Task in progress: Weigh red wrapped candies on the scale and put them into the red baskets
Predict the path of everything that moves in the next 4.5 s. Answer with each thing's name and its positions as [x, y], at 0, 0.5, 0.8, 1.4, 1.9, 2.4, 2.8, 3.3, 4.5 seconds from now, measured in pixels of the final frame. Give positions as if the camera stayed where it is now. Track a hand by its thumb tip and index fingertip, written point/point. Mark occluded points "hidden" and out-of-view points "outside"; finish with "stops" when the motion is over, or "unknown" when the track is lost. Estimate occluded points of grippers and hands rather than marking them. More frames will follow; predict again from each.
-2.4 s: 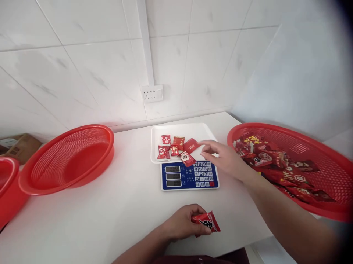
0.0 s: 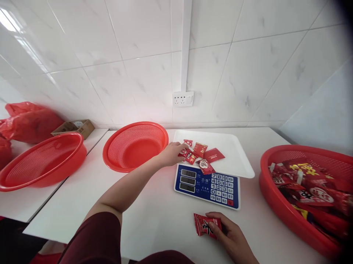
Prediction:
red candy with black lettering: [206, 225] [206, 225] [206, 224] [214, 196] [217, 199] [209, 199] [227, 171] [223, 167] [201, 150]
red candy with white edges: [184, 153] [134, 151] stops
red candy with white dots: [188, 143] [188, 143] [188, 143] [151, 147] stops
red candy with round white logo: [205, 166] [205, 166] [205, 166] [205, 166] [204, 165] [178, 153] [144, 139] stops
small red and gold candy: [192, 158] [192, 158] [192, 158] [193, 160] [191, 155] [170, 148] [150, 152] stops
left hand: [184, 157]/[188, 148] [182, 147]/[184, 140] [189, 147]/[191, 138] [197, 163]/[197, 159] [194, 156]/[194, 152] [178, 151]/[169, 140] [185, 147]/[184, 139] [204, 156]/[207, 145] [157, 146]/[155, 136]
right hand: [208, 219]/[205, 216] [208, 219]/[205, 216] [208, 219]/[204, 216] [220, 191]/[215, 188] [209, 174]/[202, 166] [198, 179]/[188, 170] [217, 155]/[217, 150] [214, 155]/[212, 148] [215, 158]/[216, 143]

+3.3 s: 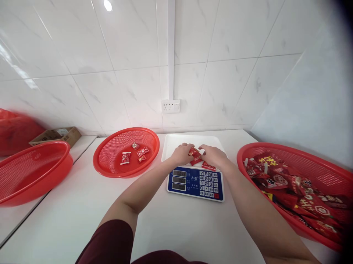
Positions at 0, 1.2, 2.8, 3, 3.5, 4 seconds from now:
red candy with black lettering: [208, 166] [189, 151] stops
red candy with gold edges: [193, 153] hidden [139, 162] stops
flat plain red packet: [197, 158] hidden [142, 154] stops
left hand: [193, 156]/[194, 147] [149, 149]/[147, 141] [175, 158]/[178, 155] stops

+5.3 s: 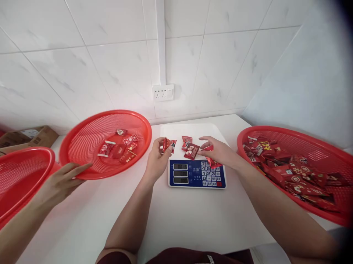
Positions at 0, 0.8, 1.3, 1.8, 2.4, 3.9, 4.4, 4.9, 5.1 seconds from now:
red candy with black lettering: [169, 145] [178, 150] [179, 148] [181, 146] [166, 136] [163, 136] stops
red packet with yellow characters: hidden hidden [272, 144] [237, 142] [197, 140] [173, 147] stops
left hand: [172, 146]/[167, 140] [174, 152]/[171, 144] [176, 152]/[172, 144] [175, 152]/[176, 145] [164, 144]/[161, 135] stops
right hand: [197, 151]/[198, 141] [210, 144]/[207, 140] [288, 149]/[282, 146] unknown

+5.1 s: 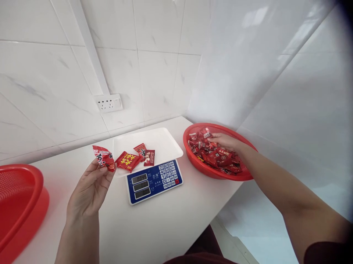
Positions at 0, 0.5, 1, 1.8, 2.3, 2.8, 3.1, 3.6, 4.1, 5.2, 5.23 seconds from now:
red candy with black lettering: [103, 157] [92, 159] [87, 159] [85, 159] [85, 158] [87, 159] [86, 159] [88, 158] [145, 173] [173, 202] [175, 201]
red packet with white label: [205, 134] [167, 141] [146, 139] [155, 135] [157, 134] [152, 146] stops
small orange-red candy: hidden [181, 156] [159, 157] [164, 153] [160, 159] stops
left hand: [106, 166]/[103, 156] [98, 168]/[92, 159] [93, 169]/[85, 162] [94, 169]/[86, 160] [94, 168]/[86, 158] [95, 168]/[89, 158] [94, 169]/[89, 158] [95, 169]/[90, 158] [142, 185]/[143, 168] [167, 194]/[167, 190] [170, 201]/[170, 196]
right hand: [207, 140]/[205, 139] [170, 148]/[171, 150] [148, 149]/[150, 151] [154, 145]/[155, 148] [158, 144]/[158, 145] [157, 147]/[154, 148] [165, 146]/[157, 143] [170, 163]/[167, 160] [165, 190]/[157, 171] [176, 205]/[164, 208] [177, 201]/[165, 206]

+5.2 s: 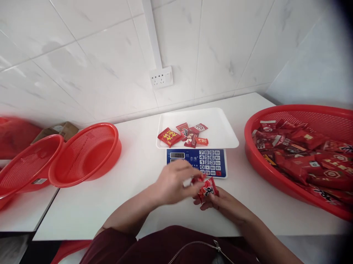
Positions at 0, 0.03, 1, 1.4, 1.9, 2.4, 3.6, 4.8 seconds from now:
red candy with black lettering: [207, 189] [210, 189] [201, 195] [200, 196] [199, 198] stops
red candy with black and white print: [183, 131] [183, 131] [183, 131] [183, 131] [183, 131] [183, 131] [153, 125] [126, 139]
red packet with yellow characters: [169, 136] [169, 136] [169, 136] [169, 136] [169, 136] [172, 137] [103, 150] [103, 150]
small orange-red candy: [202, 142] [202, 142] [202, 142] [202, 142] [202, 142] [202, 142] [202, 142] [184, 124]
red plastic basket: [85, 154] [85, 154] [85, 154] [85, 154] [104, 148] [118, 142] stops
left hand: [201, 179]/[202, 175] [202, 187]/[204, 182] [177, 155]/[170, 138] [151, 141]/[144, 128] [137, 149]/[130, 142] [176, 141]/[170, 130] [150, 131]/[152, 124] [187, 126]/[184, 121]
right hand: [209, 193]/[195, 188] [211, 190]/[197, 188] [197, 192]/[189, 188] [197, 194]/[188, 188] [195, 196]/[187, 189] [194, 197]/[186, 189] [193, 202]/[184, 193] [193, 199]/[185, 192]

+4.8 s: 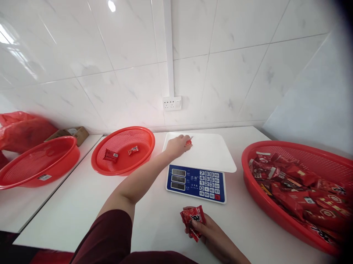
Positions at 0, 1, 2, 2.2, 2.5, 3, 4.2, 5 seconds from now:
red candy with black lettering: [195, 220] [185, 151] [185, 151] [185, 151] [185, 151] [185, 151] [185, 151] hidden
large flat red packet: hidden hidden hidden hidden hidden [300, 170] [217, 158] [181, 154]
left hand: [191, 145]/[189, 141] [155, 149]/[155, 142] [164, 153]/[163, 146] [164, 153]/[162, 146] [165, 154]/[163, 148] [166, 155]/[165, 149] [168, 159]/[169, 152] [164, 157]/[166, 151]
right hand: [192, 216]/[184, 210] [190, 147]/[192, 141] unknown

